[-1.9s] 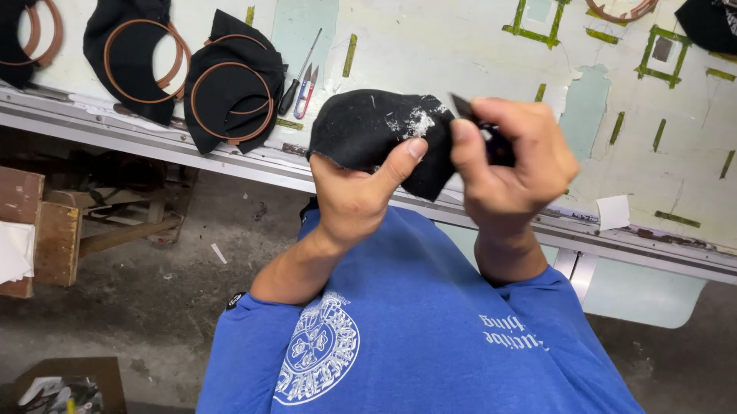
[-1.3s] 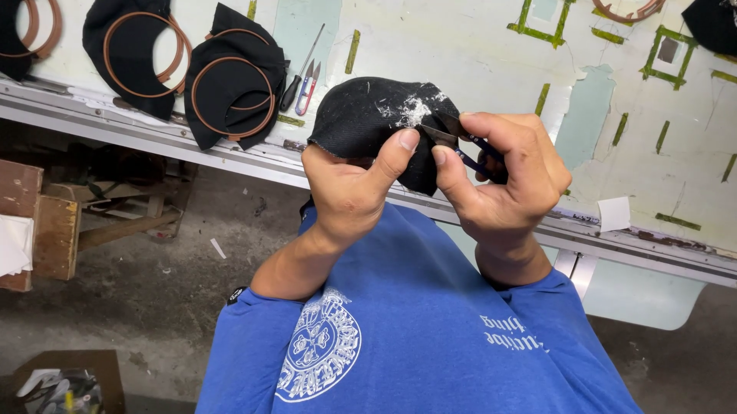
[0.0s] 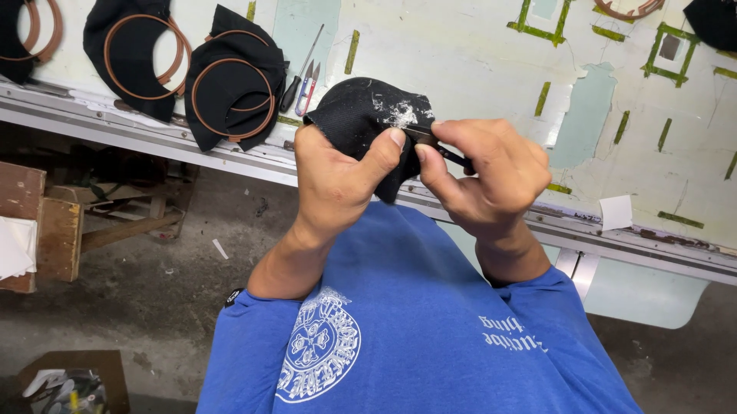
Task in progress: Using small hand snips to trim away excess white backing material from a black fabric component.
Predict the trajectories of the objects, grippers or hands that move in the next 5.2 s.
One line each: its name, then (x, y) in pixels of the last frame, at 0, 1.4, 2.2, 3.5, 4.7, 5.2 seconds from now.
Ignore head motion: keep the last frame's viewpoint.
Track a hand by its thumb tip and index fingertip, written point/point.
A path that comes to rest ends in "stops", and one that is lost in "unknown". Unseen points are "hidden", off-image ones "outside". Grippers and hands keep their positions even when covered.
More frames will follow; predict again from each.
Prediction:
black fabric panel with white stitching: (371, 120) (381, 123) (383, 100) (382, 115) stops
dark blue thread snips: (444, 149) (453, 149) (446, 126) (457, 145) stops
left hand: (397, 129)/(393, 144) (401, 134)/(403, 144) (389, 106)/(387, 92) (401, 132)/(396, 124) (404, 139)/(399, 131) (401, 140)/(400, 130)
right hand: (423, 138)/(441, 128) (431, 140)/(458, 125) (432, 116)/(444, 109) (435, 139)/(462, 124) (438, 149)/(466, 129) (430, 147)/(460, 128)

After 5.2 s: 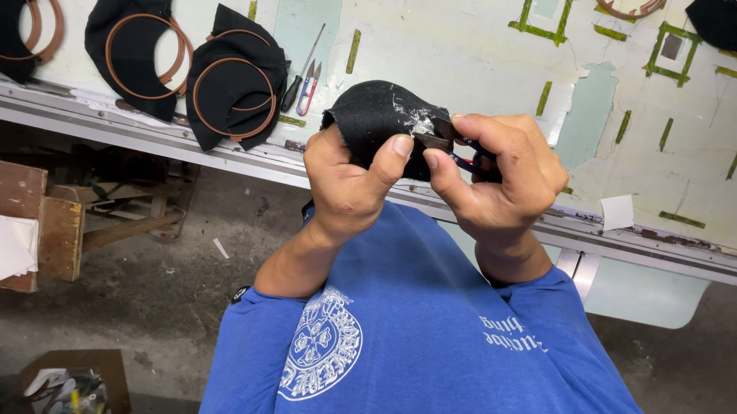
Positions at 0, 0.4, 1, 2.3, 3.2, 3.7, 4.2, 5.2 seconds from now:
black fabric panel with white stitching: (386, 117) (378, 108) (373, 115) (366, 111) (359, 111) (361, 111) (359, 110) (353, 107)
dark blue thread snips: (458, 147) (446, 135) (459, 141) (451, 136) (448, 146) (450, 144) (449, 145) (434, 137)
left hand: (403, 138)/(402, 128) (398, 122)/(402, 122) (389, 134)/(386, 122) (399, 131)/(382, 121) (386, 126)/(374, 118) (394, 129)/(375, 108) (392, 128)/(370, 103) (392, 122)/(370, 110)
right hand: (432, 144)/(463, 126) (432, 125)/(444, 120) (432, 138)/(458, 119) (426, 138)/(438, 121) (427, 147)/(450, 122) (429, 143)/(454, 123) (427, 142)/(452, 123) (416, 139)/(435, 121)

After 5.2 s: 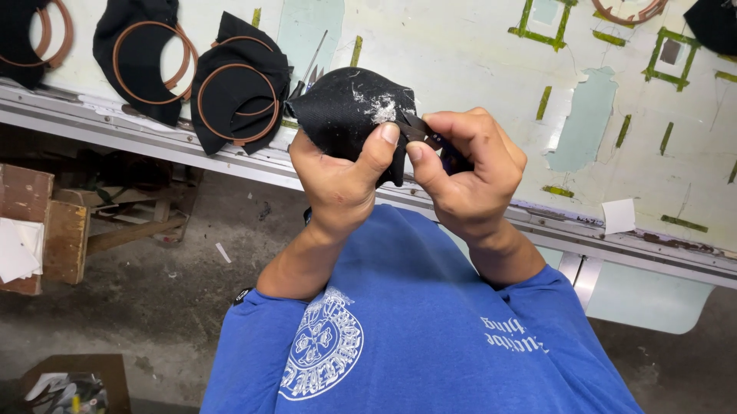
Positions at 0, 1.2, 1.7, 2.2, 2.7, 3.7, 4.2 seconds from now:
black fabric panel with white stitching: (352, 112) (376, 53) (386, 77) (390, 83) (401, 48) (362, 76) (354, 65)
dark blue thread snips: (432, 140) (475, 91) (445, 102) (451, 104) (462, 18) (472, 18) (428, 30)
left hand: (390, 126)/(369, 115) (378, 53)/(378, 46) (408, 97)/(404, 86) (410, 94)/(408, 88) (419, 73)/(423, 75) (357, 75)/(354, 83) (369, 77)/(373, 49)
right hand: (414, 142)/(433, 125) (455, 101)/(476, 68) (432, 106)/(446, 79) (440, 106)/(452, 89) (432, 10)/outside (443, 16)/outside (374, 32)/outside

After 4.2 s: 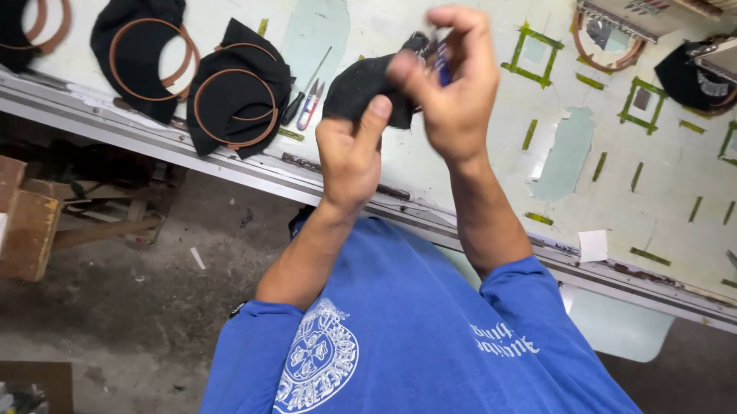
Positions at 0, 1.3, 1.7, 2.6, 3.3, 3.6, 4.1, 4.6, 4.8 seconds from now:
black fabric panel with white stitching: (368, 85) (440, 126) (414, 86) (405, 100) (386, 111) (379, 101) (363, 120) stops
dark blue thread snips: (442, 62) (471, 91) (446, 119) (515, 75) (494, 62) (476, 111) (437, 136) (434, 143) (436, 142)
left hand: (383, 97)/(388, 72) (423, 124)/(426, 116) (403, 104)/(408, 118) (399, 104)/(406, 93) (374, 97)/(373, 85) (382, 99)/(371, 102) (389, 130)/(377, 111) (388, 137)/(374, 116) (391, 137)/(377, 117)
right hand: (393, 57)/(431, 19) (452, 108)/(456, 125) (427, 114)/(431, 105) (472, 81)/(487, 67) (487, 63)/(465, 51) (447, 120)/(447, 92) (418, 135)/(440, 103) (411, 149)/(434, 115) (415, 140)/(439, 111)

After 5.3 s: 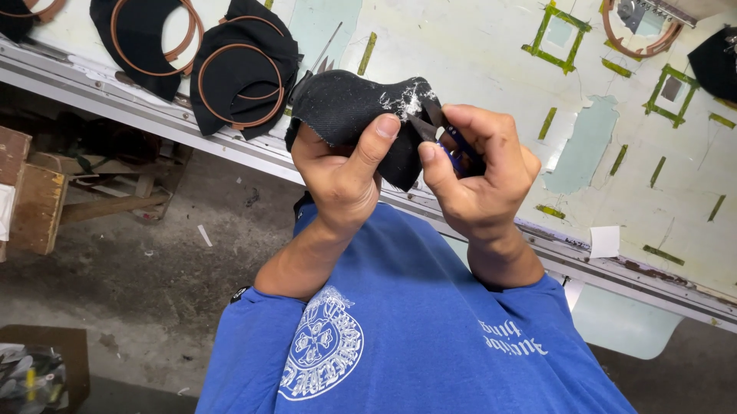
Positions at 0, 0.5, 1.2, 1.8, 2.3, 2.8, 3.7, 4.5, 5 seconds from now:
black fabric panel with white stitching: (363, 112) (367, 117) (370, 119) (371, 119) (369, 90) (358, 104) (356, 111) (361, 113) (362, 117)
dark blue thread snips: (444, 137) (445, 139) (448, 140) (478, 96) (452, 89) (449, 132) (484, 114) (443, 136) (446, 139)
left hand: (383, 118)/(365, 93) (403, 127)/(375, 110) (405, 129)/(375, 114) (390, 126)/(369, 124) (402, 117)/(392, 75) (394, 116)/(389, 118) (386, 117)/(384, 120) (393, 118)/(393, 124) (392, 120)/(388, 130)
right hand: (424, 134)/(451, 105) (424, 137)/(452, 108) (424, 139)/(453, 110) (462, 101)/(489, 76) (427, 99)/(460, 58) (427, 132)/(453, 108) (464, 115)/(492, 94) (417, 137)/(452, 115) (424, 140)/(456, 119)

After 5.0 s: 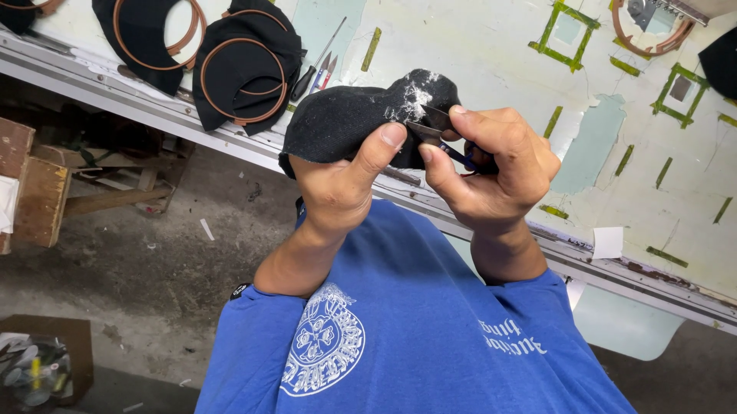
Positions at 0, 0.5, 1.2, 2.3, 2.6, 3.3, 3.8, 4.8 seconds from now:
dark blue thread snips: (451, 139) (455, 145) (445, 147) (449, 145) (501, 97) (453, 139) (472, 132) (457, 140)
left hand: (396, 119)/(393, 130) (398, 123)/(393, 136) (395, 120)/(387, 127) (394, 126)/(389, 128) (397, 140)/(381, 138) (398, 121)/(389, 135) (403, 120)/(394, 133) (409, 122)/(414, 124)
right hand: (429, 140)/(461, 119) (434, 148)/(468, 125) (425, 141)/(445, 128) (427, 143)/(458, 127) (489, 89)/(510, 80) (428, 141)/(461, 120) (455, 138)/(483, 106) (437, 142)/(452, 114)

